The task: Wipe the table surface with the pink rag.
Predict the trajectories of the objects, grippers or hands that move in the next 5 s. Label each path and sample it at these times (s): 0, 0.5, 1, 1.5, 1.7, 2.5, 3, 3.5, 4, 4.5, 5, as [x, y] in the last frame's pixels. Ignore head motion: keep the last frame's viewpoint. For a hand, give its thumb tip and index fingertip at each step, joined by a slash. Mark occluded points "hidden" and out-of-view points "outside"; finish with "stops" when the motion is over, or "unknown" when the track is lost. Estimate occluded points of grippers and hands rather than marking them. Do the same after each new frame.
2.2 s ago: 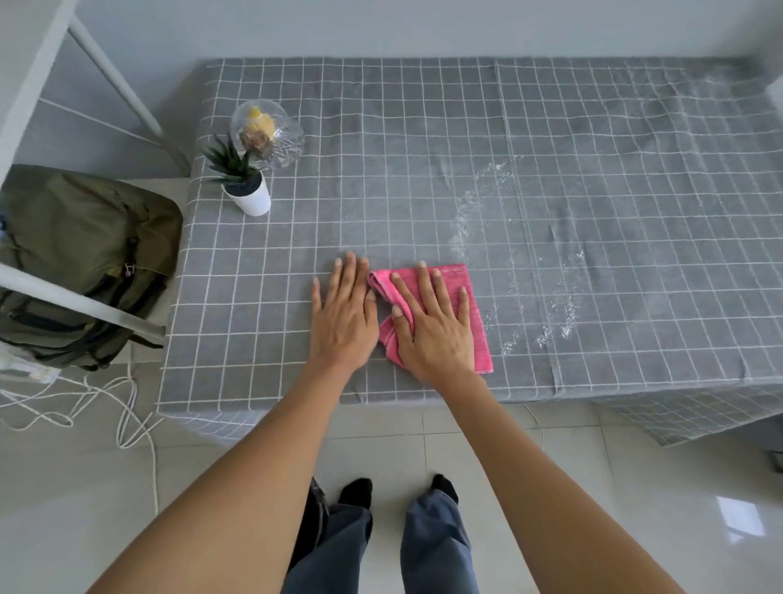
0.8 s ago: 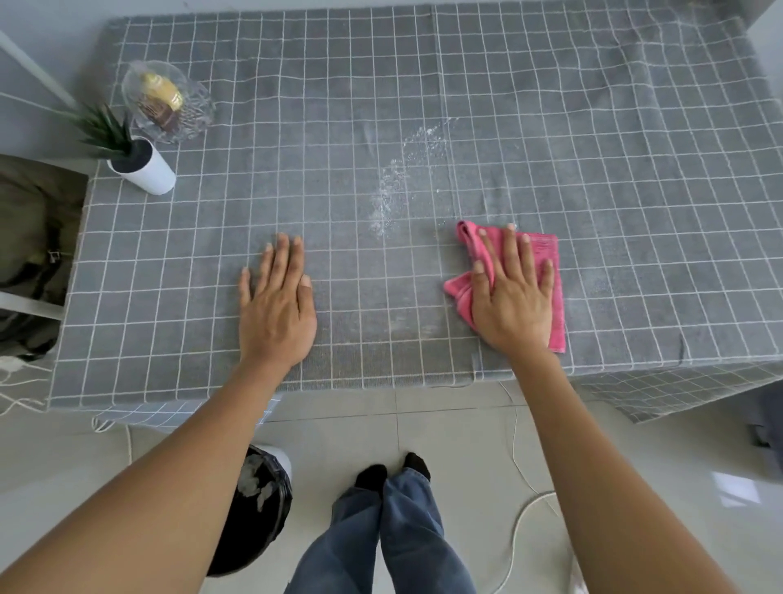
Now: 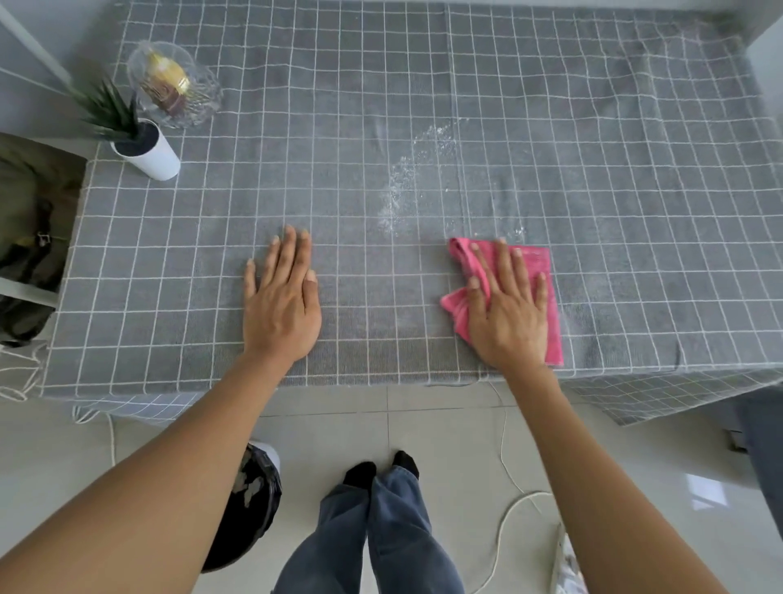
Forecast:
pink rag: [507, 300] [405, 323] [518, 306] [391, 318] [423, 311] [399, 321] [505, 304] [385, 316] [481, 303] [428, 317] [463, 308]
left hand: [304, 272]/[298, 232] [307, 274]/[299, 234] [305, 274]/[297, 234] [310, 300]/[302, 259] stops
right hand: [473, 279]/[487, 242] [365, 308]/[371, 266] [489, 284]/[506, 250] [351, 302]/[362, 260] [388, 302]/[388, 259] [360, 305]/[374, 262] [473, 281]/[490, 246] [342, 301]/[356, 259] [444, 276]/[467, 242] [391, 305]/[394, 262] [425, 287]/[441, 247]

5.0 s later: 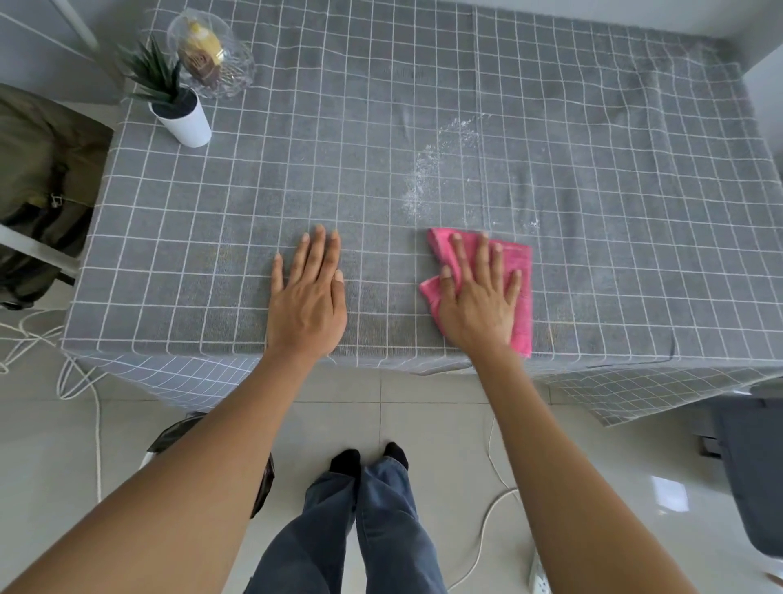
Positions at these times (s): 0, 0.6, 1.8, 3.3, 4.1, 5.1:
pink rag: [480, 289] [542, 284] [518, 250] [487, 211] [428, 223] [452, 165]
left hand: [332, 273]/[326, 231] [332, 274]/[327, 233] [359, 193]/[350, 157] [354, 191]/[349, 156] [355, 184]/[347, 154] [327, 139]/[323, 105]
right hand: [445, 266]/[461, 231] [511, 261]/[530, 229] [494, 217]/[513, 193] [464, 184]/[476, 160] [396, 205]/[398, 174] [424, 147]/[434, 115]

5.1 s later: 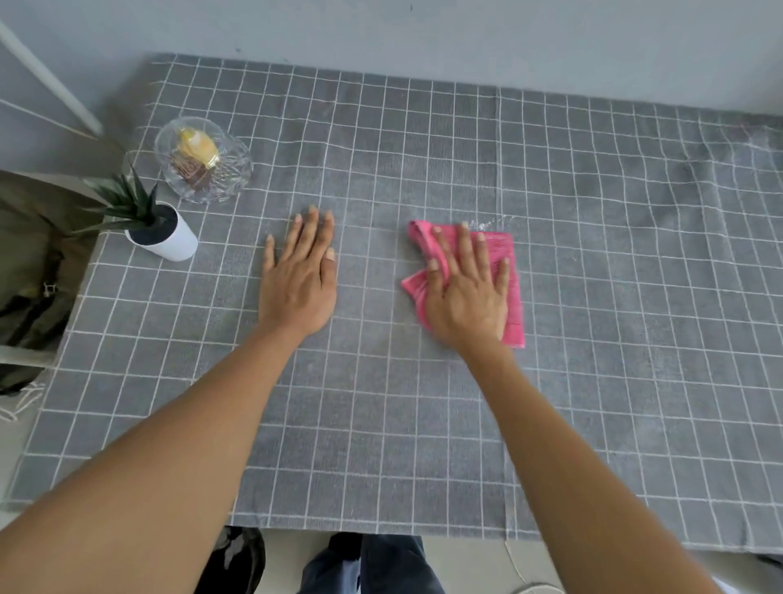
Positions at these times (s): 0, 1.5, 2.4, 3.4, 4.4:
pink rag: [467, 283] [512, 249] [531, 245] [450, 285] [402, 331]
left hand: [325, 250]/[323, 211] [324, 251]/[322, 211] [322, 252]/[319, 211] [326, 251]/[323, 210] [298, 312]/[291, 270]
right hand: [435, 262]/[448, 225] [481, 223]/[504, 192] [508, 217]/[524, 197] [407, 265]/[429, 225] [360, 320]/[366, 277]

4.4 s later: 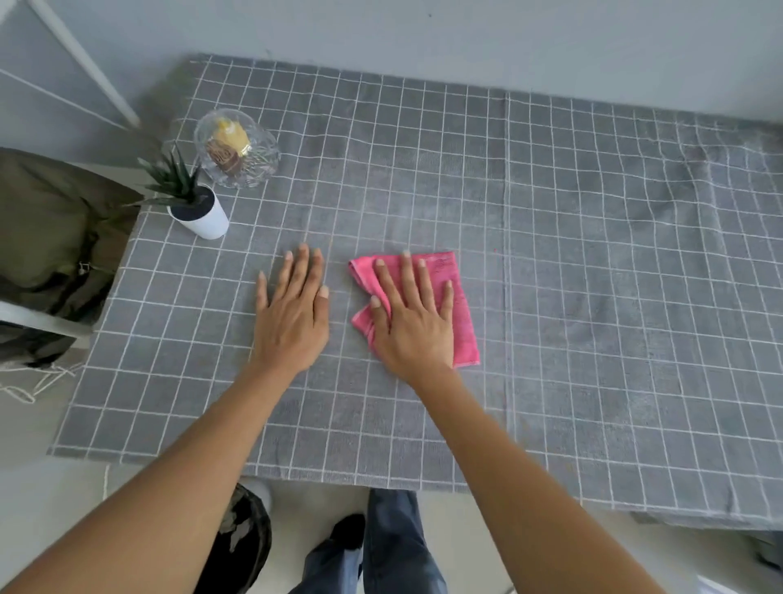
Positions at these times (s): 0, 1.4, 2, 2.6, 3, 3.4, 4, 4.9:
pink rag: [415, 307] [582, 331] [645, 372] [535, 412] [634, 401] [557, 332] [549, 303] [524, 289]
left hand: [320, 286]/[313, 250] [353, 299]/[344, 261] [425, 330]/[415, 287] [425, 329]/[417, 286] [426, 329]/[415, 286] [451, 278]/[442, 240] [463, 271]/[452, 231] [394, 248]/[383, 211]
right hand: [377, 296]/[383, 257] [551, 305]/[566, 273] [613, 345]/[628, 310] [501, 399]/[502, 355] [607, 364]/[629, 334] [524, 317]/[523, 277] [516, 285]/[520, 250] [490, 274]/[488, 240]

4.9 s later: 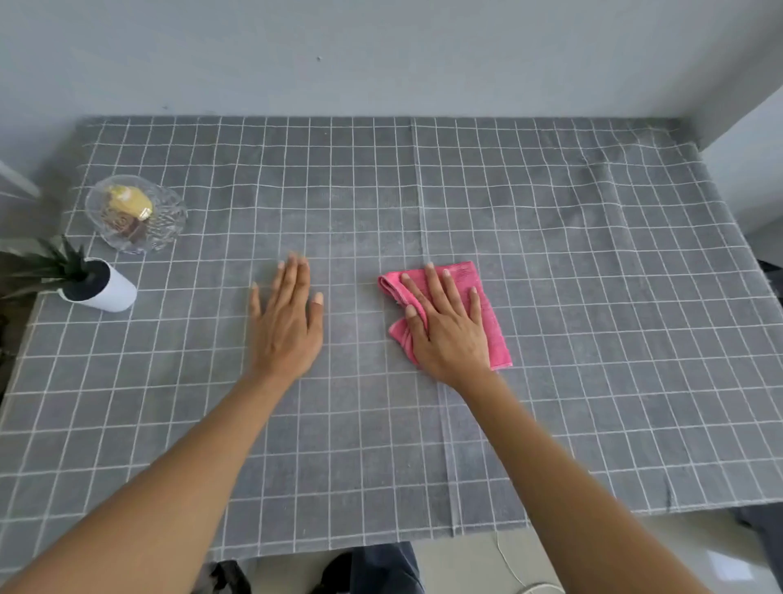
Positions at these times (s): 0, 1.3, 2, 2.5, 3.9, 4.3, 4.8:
pink rag: [447, 316] [327, 242] [399, 264] [348, 323] [319, 442] [313, 446] [313, 443]
left hand: [313, 293]/[298, 256] [234, 301]/[216, 264] [229, 299]/[210, 264] [207, 340]/[193, 301] [212, 440]/[191, 394] [242, 502]/[225, 448] [284, 511]/[261, 444]
right hand: [410, 307]/[407, 271] [284, 228]/[292, 198] [362, 244]/[376, 216] [309, 318]/[307, 279] [267, 432]/[289, 378] [320, 517]/[339, 445] [362, 486]/[357, 428]

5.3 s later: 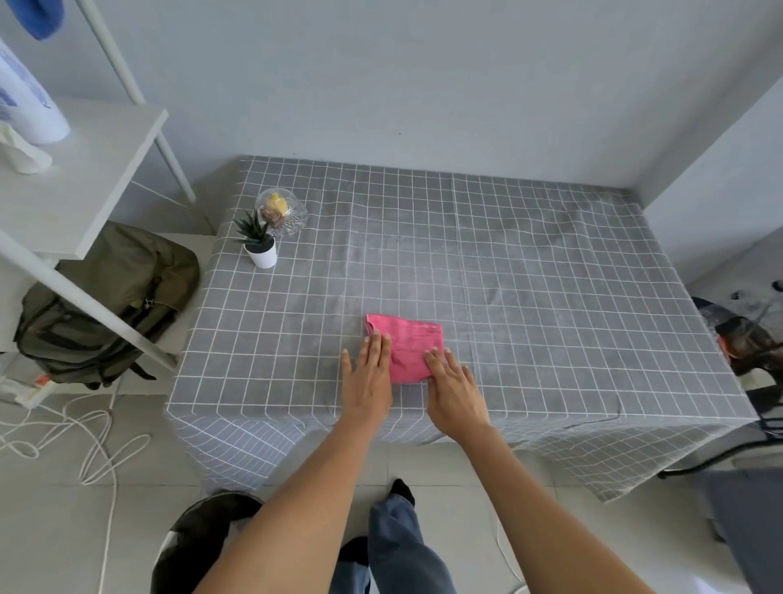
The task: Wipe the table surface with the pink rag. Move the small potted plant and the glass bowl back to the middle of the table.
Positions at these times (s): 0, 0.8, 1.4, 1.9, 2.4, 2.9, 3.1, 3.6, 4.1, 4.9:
pink rag: [405, 348] [511, 328] [664, 342] [672, 334] [662, 362] [672, 363] [658, 363] stops
left hand: [386, 377]/[381, 330] [472, 317]/[475, 281] [640, 332]/[620, 311] [639, 346]/[640, 315] [637, 389]/[626, 355] [666, 350]/[627, 328] [644, 346]/[624, 321] [642, 354]/[620, 324] [629, 316]/[606, 289] [394, 333]/[363, 301]
right hand: [435, 377]/[428, 347] [543, 323]/[535, 293] [690, 327]/[670, 307] [712, 369]/[694, 333] [693, 398]/[682, 363] [683, 355]/[672, 333] [664, 349]/[655, 326] [660, 351]/[657, 326] [664, 336]/[657, 316] [473, 312]/[466, 278]

